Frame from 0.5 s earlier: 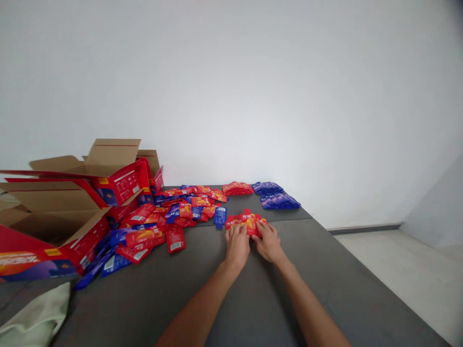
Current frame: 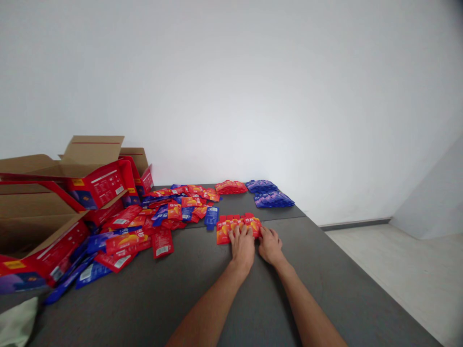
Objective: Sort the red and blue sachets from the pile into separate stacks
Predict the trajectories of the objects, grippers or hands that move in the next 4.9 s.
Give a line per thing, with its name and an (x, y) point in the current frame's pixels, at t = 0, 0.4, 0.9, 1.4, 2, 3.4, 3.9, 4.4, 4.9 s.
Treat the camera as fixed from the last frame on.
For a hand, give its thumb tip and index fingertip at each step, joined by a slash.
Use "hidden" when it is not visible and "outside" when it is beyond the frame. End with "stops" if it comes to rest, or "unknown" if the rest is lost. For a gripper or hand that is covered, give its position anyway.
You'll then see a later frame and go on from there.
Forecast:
red sachet: (162, 243) (162, 243) (162, 243) (161, 241) (186, 247) (188, 242) (187, 244) (190, 260) (190, 271)
left hand: (251, 236)/(253, 229) (251, 238)/(249, 225) (210, 248)/(209, 233) (176, 251)/(170, 243) (185, 257)/(186, 248) (189, 260)/(191, 252) (187, 261)/(189, 253) (193, 267)/(197, 256) (194, 268)/(197, 262)
right hand: (262, 240)/(258, 228) (259, 241)/(259, 226) (226, 249)/(224, 230) (193, 257)/(190, 241) (196, 262)/(192, 250) (192, 251)/(194, 256) (191, 254)/(194, 259) (192, 246)/(192, 251) (193, 243)/(196, 257)

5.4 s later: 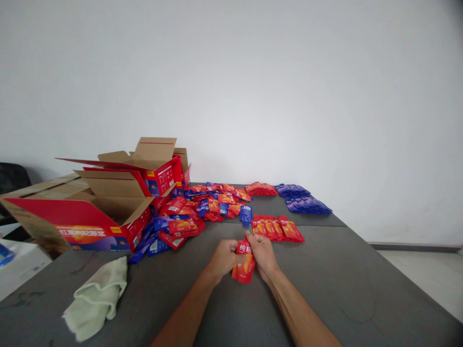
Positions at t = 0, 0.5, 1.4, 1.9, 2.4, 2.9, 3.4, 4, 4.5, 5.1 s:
red sachet: (244, 261) (242, 255) (257, 224) (279, 222) (281, 226) stops
red sachet: (213, 204) (213, 204) (213, 204) (213, 204) (213, 204) (213, 204) (213, 204) (213, 204) (214, 208) (219, 235)
blue sachet: (203, 206) (203, 206) (203, 206) (203, 206) (203, 206) (203, 206) (203, 206) (203, 206) (203, 209) (204, 221)
left hand: (248, 257)/(247, 254) (246, 252)/(245, 248) (259, 228)/(253, 225) (283, 235)/(277, 223) (285, 238)/(280, 229) (281, 240)/(276, 228) (251, 238)/(245, 227) (211, 226)/(211, 215) (210, 227)/(210, 216) (207, 241)/(208, 237)
right hand: (248, 232)/(250, 247) (250, 232)/(250, 244) (264, 241)/(268, 231) (292, 235)/(290, 227) (293, 237)/(290, 228) (290, 238)/(289, 228) (258, 238)/(255, 226) (219, 221)/(218, 207) (215, 218)/(211, 210) (227, 251)/(217, 238)

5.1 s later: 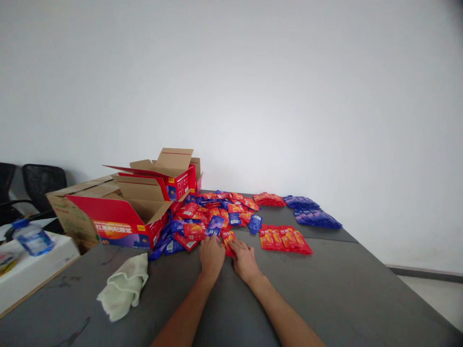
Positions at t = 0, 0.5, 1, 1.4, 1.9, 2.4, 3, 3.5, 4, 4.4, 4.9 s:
red sachet: (229, 241) (236, 247) (239, 243) (241, 241) (239, 247) (243, 260) (252, 249) (265, 232) (283, 233) stops
left hand: (218, 244)/(218, 242) (232, 245)/(229, 247) (235, 246)/(235, 246) (243, 254)/(242, 246) (244, 248)/(243, 245) (239, 240)/(237, 250) (250, 254)/(245, 248) (262, 238)/(259, 231) unknown
right hand: (236, 256)/(227, 243) (245, 263)/(236, 249) (244, 251)/(245, 244) (246, 249)/(245, 249) (244, 254)/(244, 253) (245, 246)/(247, 256) (259, 240)/(259, 242) (272, 244)/(273, 234) (290, 246)/(291, 235) (295, 245)/(293, 237) (295, 246)/(293, 239)

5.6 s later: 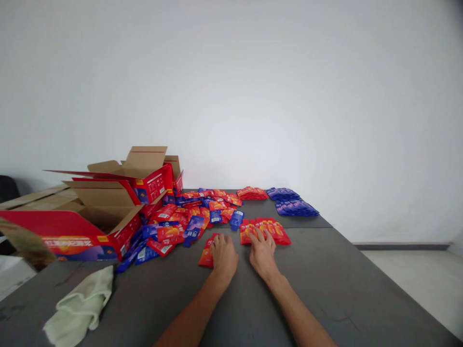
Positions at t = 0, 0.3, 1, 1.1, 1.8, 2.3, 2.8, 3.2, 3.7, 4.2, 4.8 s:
red sachet: (209, 253) (212, 246) (220, 242) (223, 244) (216, 252) (229, 235) (248, 227) (252, 229) stops
left hand: (232, 249)/(231, 239) (219, 252)/(215, 243) (223, 239)/(214, 231) (221, 237)/(217, 232) (214, 231)/(213, 241) (228, 245)/(224, 234) (245, 238)/(247, 227) (251, 239)/(251, 231) (251, 242)/(252, 232) (229, 240)/(229, 229) (202, 231)/(201, 221)
right hand: (256, 247)/(250, 233) (232, 249)/(227, 243) (225, 248)/(221, 248) (225, 249)/(224, 252) (225, 257)/(227, 266) (235, 244)/(236, 254) (253, 238)/(255, 229) (259, 239)/(259, 230) (258, 240)/(260, 230) (241, 243)/(240, 231) (216, 245)/(212, 235)

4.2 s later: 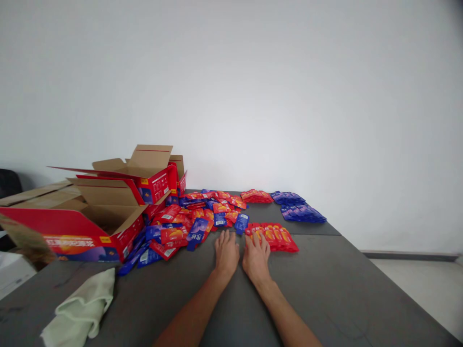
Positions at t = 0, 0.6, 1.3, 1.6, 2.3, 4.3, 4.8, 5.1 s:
red sachet: hidden hidden (221, 245) (226, 251) (224, 247) (271, 231) (276, 235) (277, 235)
blue sachet: (198, 232) (198, 227) hidden hidden (196, 251) stops
left hand: (235, 245)/(235, 234) (207, 235)/(205, 224) (211, 255)/(217, 242) unknown
right hand: (248, 249)/(246, 236) (221, 250)/(217, 239) (232, 256)/(231, 241) (235, 257)/(237, 240) (235, 261)/(226, 259) (283, 244)/(282, 235) (291, 246)/(288, 238) (290, 246)/(289, 237)

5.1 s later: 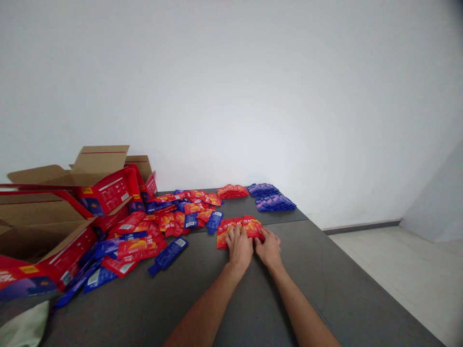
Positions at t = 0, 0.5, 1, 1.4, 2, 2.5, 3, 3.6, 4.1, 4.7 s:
red sachet: (205, 216) (205, 216) (203, 217) (203, 218) (193, 228) (190, 243) (191, 246) (187, 244) (193, 246) (186, 263)
blue sachet: (214, 222) (214, 222) (214, 218) (212, 218) (200, 232) (190, 260) (189, 273) (179, 292) (177, 297) (177, 297)
blue sachet: (191, 221) (191, 221) (191, 221) (187, 219) (175, 223) stops
left hand: (250, 239)/(245, 229) (225, 239)/(223, 229) (199, 224)/(204, 217) (201, 224)/(205, 218) (190, 242)/(194, 237) (180, 258)/(179, 253) (180, 258)/(180, 247) (178, 257)/(180, 244) (185, 253)/(186, 250) (172, 242)/(178, 247)
right hand: (259, 238)/(258, 229) (236, 238)/(234, 226) (206, 229)/(206, 221) (202, 229)/(203, 223) (191, 252)/(189, 241) (195, 280)/(185, 274) (199, 278)/(185, 275) (196, 270)/(186, 271) (187, 266)/(190, 263) (183, 281)/(187, 276)

